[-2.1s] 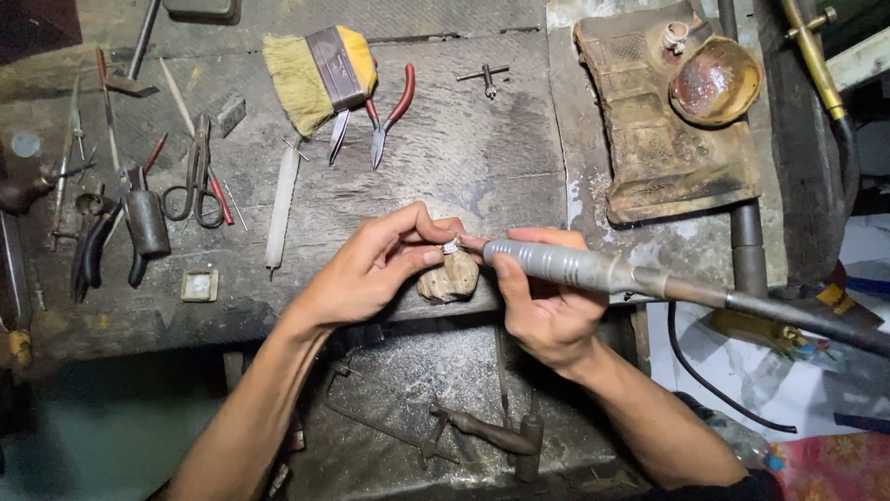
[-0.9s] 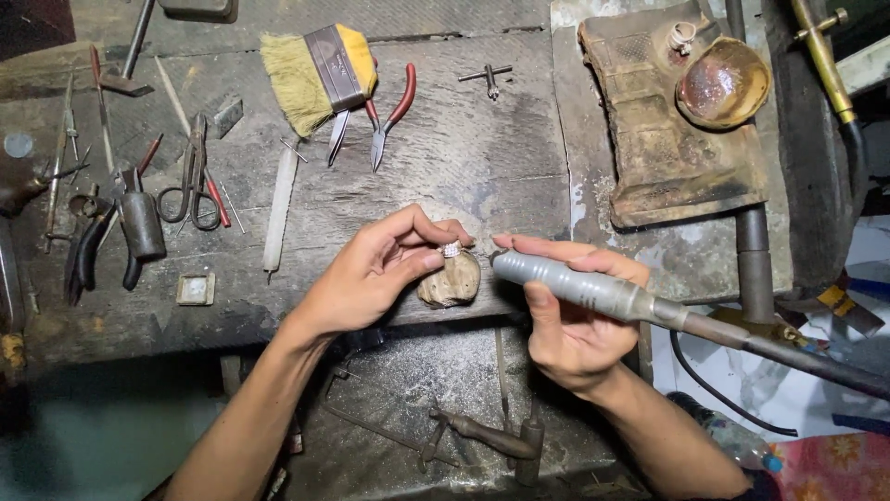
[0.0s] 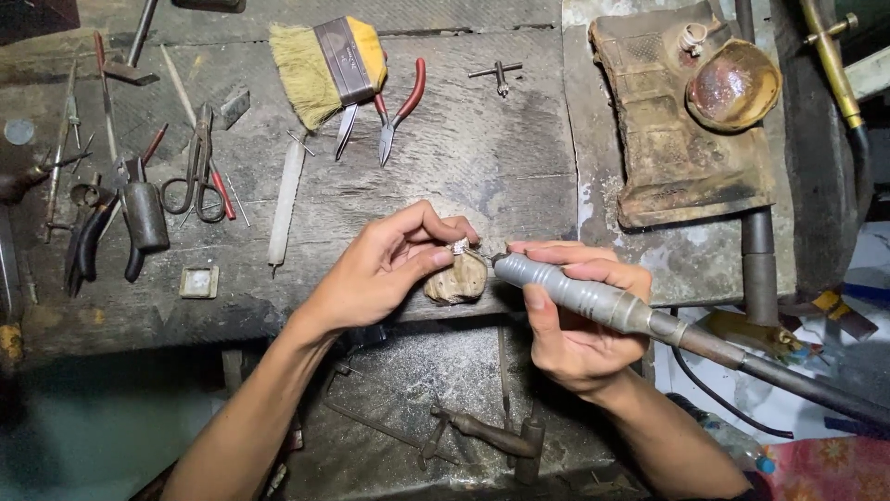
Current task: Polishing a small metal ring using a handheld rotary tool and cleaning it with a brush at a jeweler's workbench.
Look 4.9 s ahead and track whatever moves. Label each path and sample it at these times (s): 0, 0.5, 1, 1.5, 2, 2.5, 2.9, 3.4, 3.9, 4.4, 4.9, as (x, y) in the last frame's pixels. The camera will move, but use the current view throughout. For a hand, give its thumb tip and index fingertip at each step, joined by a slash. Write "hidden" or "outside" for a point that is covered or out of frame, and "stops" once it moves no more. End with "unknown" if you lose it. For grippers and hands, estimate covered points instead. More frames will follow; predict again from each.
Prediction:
gray rotary tool handpiece: (577, 295) (560, 293) (569, 293) (566, 285) (566, 281) (571, 273) (608, 265) (587, 277) (579, 275) (562, 289) (560, 287)
left hand: (449, 256)/(456, 246) (452, 257)/(447, 256) (448, 252)/(453, 249) (451, 254)/(453, 254) (449, 255)/(453, 253) (448, 252)/(438, 255) (447, 252)/(445, 251) (450, 254)/(451, 249) (450, 254)/(446, 251) (449, 255)/(449, 255) (453, 256)/(455, 250)
right hand: (529, 284)/(577, 274) (501, 287)/(548, 266) (520, 285)/(569, 269) (500, 279)/(534, 249) (498, 274)/(533, 251) (506, 267)/(541, 244) (580, 268)/(635, 251) (543, 276)/(588, 257) (534, 272)/(584, 255) (501, 290)/(540, 257) (496, 279)/(531, 255)

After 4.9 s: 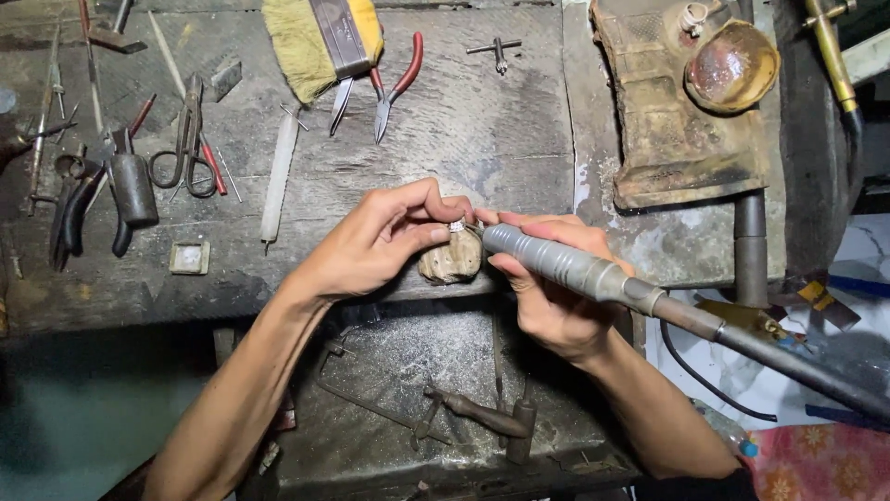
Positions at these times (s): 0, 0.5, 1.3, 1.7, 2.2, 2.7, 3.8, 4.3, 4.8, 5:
small silver ring: (456, 225) (457, 226) (456, 224) (456, 224) (454, 226) (455, 226) (455, 216) (439, 199) (441, 203) (443, 209)
gray rotary tool handpiece: (559, 263) (563, 253) (574, 250) (571, 250) (563, 256) (563, 257) (590, 262) (601, 256) (607, 243) (602, 207)
left hand: (451, 233)/(454, 227) (446, 230)/(451, 227) (444, 232)/(453, 223) (445, 231)/(452, 224) (447, 234)/(452, 228) (444, 233)/(449, 227) (449, 226)/(456, 194) (424, 190)/(437, 186) (429, 192)/(444, 185) (433, 203)/(445, 187)
right hand: (495, 255)/(530, 232) (502, 246)/(531, 226) (524, 237)/(563, 230) (519, 236)/(560, 232) (486, 250)/(516, 225) (486, 249)/(515, 225) (535, 247)/(559, 231) (550, 240)/(578, 225) (554, 232)/(606, 218) (590, 205)/(599, 187)

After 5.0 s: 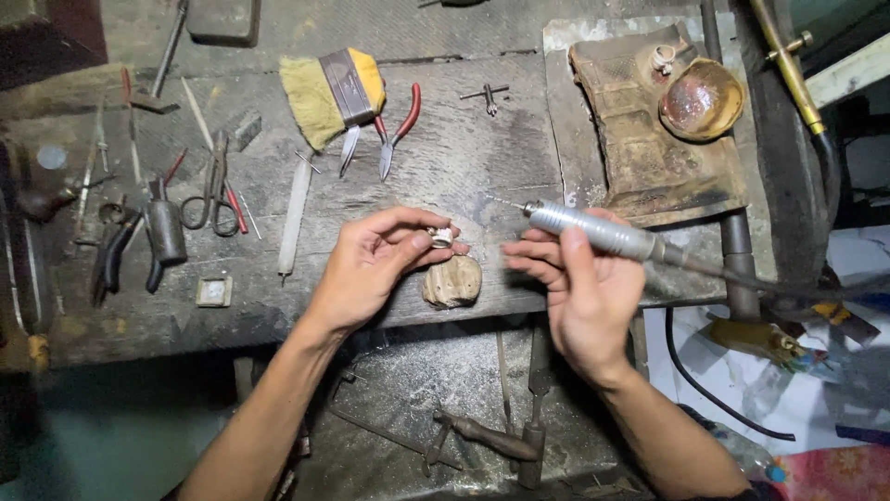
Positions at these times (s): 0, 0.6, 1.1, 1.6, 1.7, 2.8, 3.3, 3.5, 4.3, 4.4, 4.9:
small silver ring: (441, 238) (411, 313) (390, 401) (385, 394) (384, 386) (400, 394) (400, 402) (396, 393) (383, 393) (374, 389) (353, 378)
gray rotary tool handpiece: (590, 231) (646, 149) stops
yellow-handled wide brush: (334, 95) (334, 95) (315, 89) (366, 186) (429, 245) (508, 217) (531, 268) (528, 326) (524, 338) (516, 338) (452, 323)
left hand: (431, 234)/(442, 218) (417, 327)/(419, 280) (388, 403)/(392, 371) (387, 400)/(378, 361) (388, 394)/(376, 357) (403, 408)/(401, 382) (405, 408)/(410, 385) (405, 404)/(400, 372) (391, 405)/(391, 370) (382, 400)/(381, 366) (368, 392)/(358, 361)
right hand: (574, 230)/(583, 213) (567, 214)/(604, 147) (321, 117)/(311, 27) (416, 205)/(429, 161) (466, 275)/(491, 242) (531, 250)/(530, 212) (570, 290)/(535, 280) (569, 381)/(534, 332) (573, 367)/(552, 345) (545, 385)/(514, 356) (425, 267)/(373, 200)

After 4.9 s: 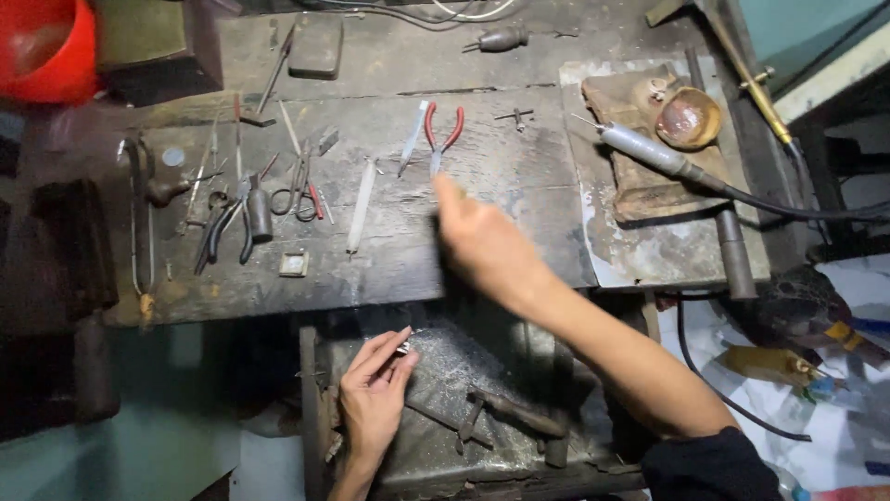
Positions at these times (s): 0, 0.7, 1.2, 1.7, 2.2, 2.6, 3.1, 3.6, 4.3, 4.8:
small silver ring: (403, 347) (398, 348) (388, 348) (400, 337) (407, 330) (401, 330) (410, 328) (412, 331) (408, 335) (458, 369)
yellow-handled wide brush: (495, 285) (434, 273) (408, 282) (472, 335) (474, 339) (472, 329) (511, 317) (484, 317) (469, 344) (542, 230)
left hand: (416, 360)/(408, 333) (411, 361)/(401, 334) (405, 353)/(389, 330) (417, 342)/(401, 320) (426, 336)/(407, 313) (417, 331)/(401, 313) (433, 337)/(410, 307) (435, 335)/(412, 310) (425, 342)/(406, 317) (466, 380)/(475, 355)
right hand: (470, 246)/(433, 188) (474, 291)/(416, 270) (472, 295)/(409, 285) (516, 365)/(507, 327) (520, 372)/(509, 339) (513, 364)/(492, 322) (522, 341)/(549, 319) (509, 350)/(513, 328) (505, 366)/(497, 339) (551, 253)/(561, 216)

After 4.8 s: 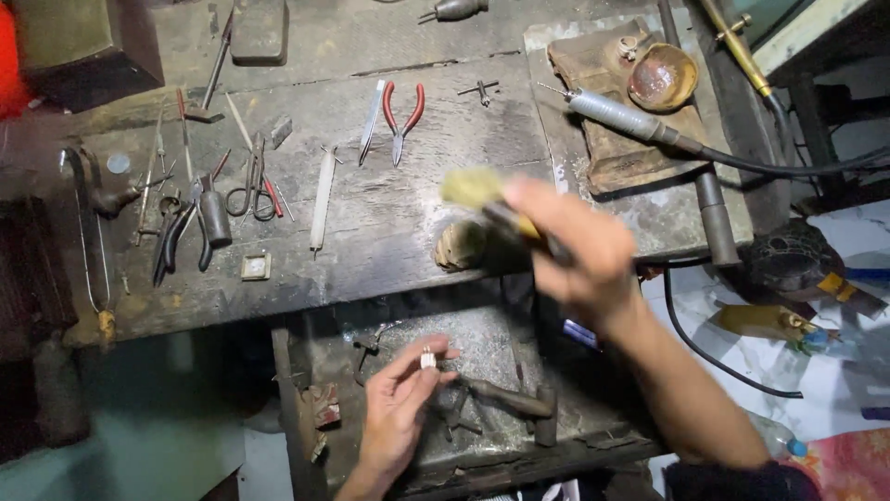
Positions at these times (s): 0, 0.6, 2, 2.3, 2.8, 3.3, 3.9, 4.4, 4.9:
small silver ring: (428, 360) (369, 347) (377, 354) (372, 355) (366, 341) (374, 344) (414, 334) (424, 283) (467, 212)
yellow-handled wide brush: (498, 212) (496, 245) hidden hidden (387, 276) (419, 351) (534, 238) (478, 115) (478, 115)
left hand: (437, 371)/(445, 344) (376, 356)/(369, 355) (381, 363)/(374, 363) (374, 361)/(368, 360) (383, 369)/(363, 348) (377, 355)/(382, 344) (412, 345)/(386, 342) (430, 293)/(425, 267) (471, 220)/(469, 190)
right hand: (510, 235)/(516, 195) (510, 244)/(495, 238) (423, 217)/(390, 199) (418, 249)/(370, 221) (428, 269)/(390, 294) (465, 384)/(440, 349) (544, 259)/(570, 217) (496, 194)/(502, 211) (476, 220)/(475, 207)

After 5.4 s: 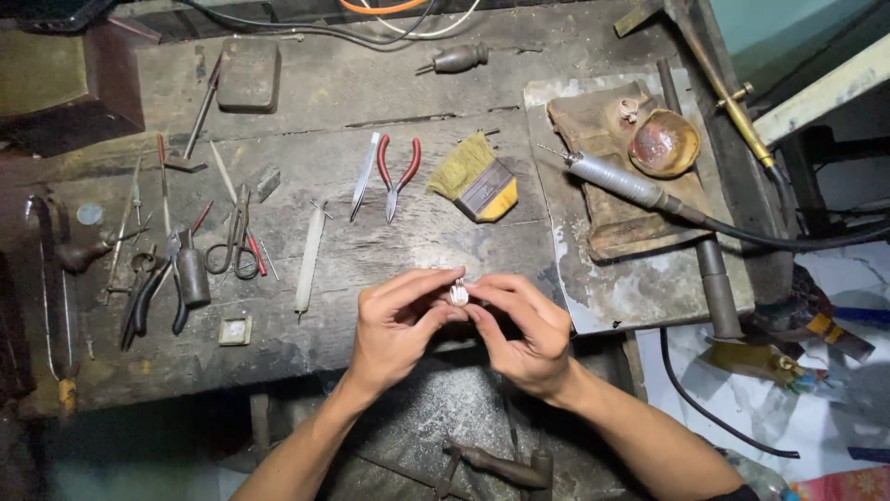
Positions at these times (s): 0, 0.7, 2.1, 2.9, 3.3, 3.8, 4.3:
small silver ring: (458, 294) (459, 295) (455, 299) (446, 304) (446, 297) (437, 295) (438, 288)
right hand: (470, 300)/(470, 290) (470, 302)/(472, 292) (469, 305)/(465, 302) (481, 346)/(478, 348) (489, 413)/(499, 431) (620, 190)/(646, 162) (617, 189)/(634, 170)

